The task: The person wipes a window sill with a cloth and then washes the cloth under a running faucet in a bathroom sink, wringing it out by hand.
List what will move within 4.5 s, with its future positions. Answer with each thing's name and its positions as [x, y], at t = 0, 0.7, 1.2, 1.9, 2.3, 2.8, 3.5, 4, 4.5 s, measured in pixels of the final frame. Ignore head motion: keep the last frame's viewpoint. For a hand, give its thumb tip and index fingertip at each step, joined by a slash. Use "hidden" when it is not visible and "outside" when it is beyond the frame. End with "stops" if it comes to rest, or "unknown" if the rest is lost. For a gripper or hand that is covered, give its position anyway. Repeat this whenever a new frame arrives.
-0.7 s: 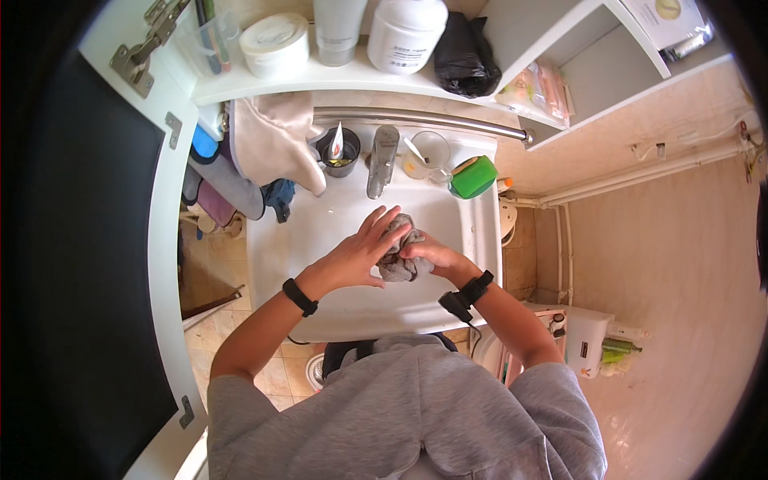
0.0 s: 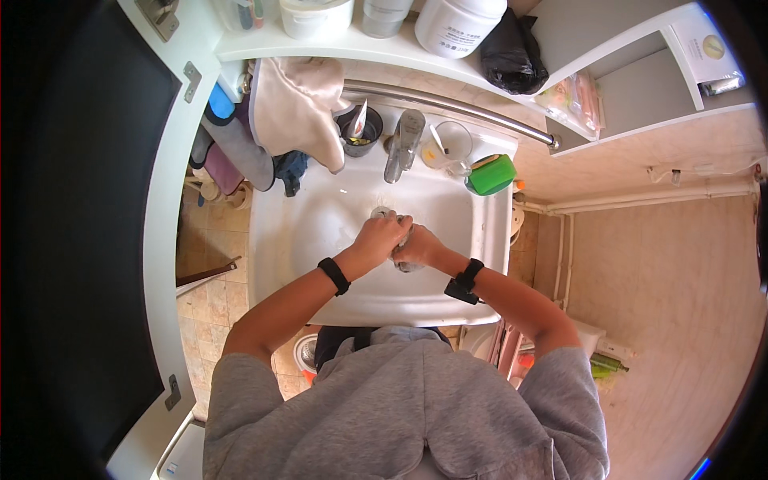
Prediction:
gray cleaning cloth: [404, 247] [405, 227] [418, 241] [413, 271] [421, 257] [403, 278] [390, 259] [385, 250] [381, 254]
left hand: [395, 234]/[400, 221] [409, 267]/[383, 213] [410, 253]/[413, 220] [395, 266]/[424, 248] [404, 250]/[423, 227] [395, 256]/[413, 253] [381, 249]/[384, 243] [379, 249]/[378, 237] [378, 259]/[375, 243]
right hand: [394, 253]/[397, 234] [392, 255]/[395, 217] [470, 201]/[410, 211] [414, 276]/[397, 268] [452, 215]/[382, 250] [405, 298]/[395, 281] [387, 274]/[391, 257] [386, 264]/[391, 241] [390, 267]/[383, 240]

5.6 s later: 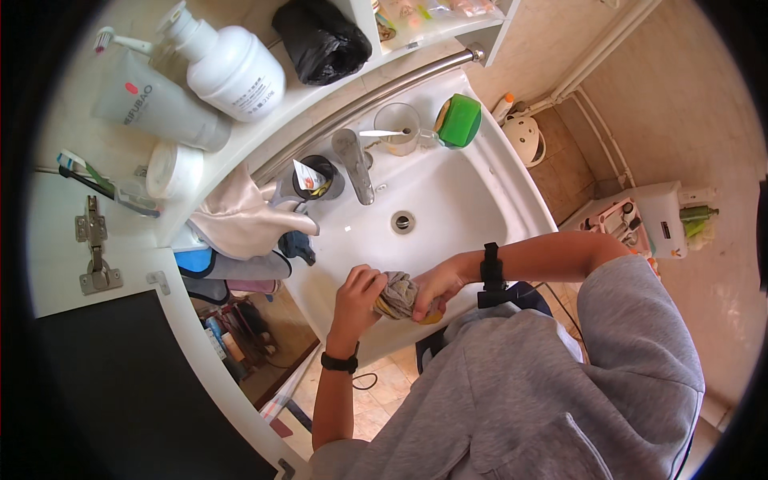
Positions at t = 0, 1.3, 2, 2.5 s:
gray cleaning cloth: [400, 296] [356, 282] [382, 256] [366, 229]
left hand: [378, 293]/[383, 269] [371, 289]/[360, 276] [398, 269]/[390, 260] [385, 247]/[372, 226]
right hand: [412, 310]/[404, 309] [367, 287]/[358, 269] [399, 263]/[401, 251] [394, 238]/[385, 220]

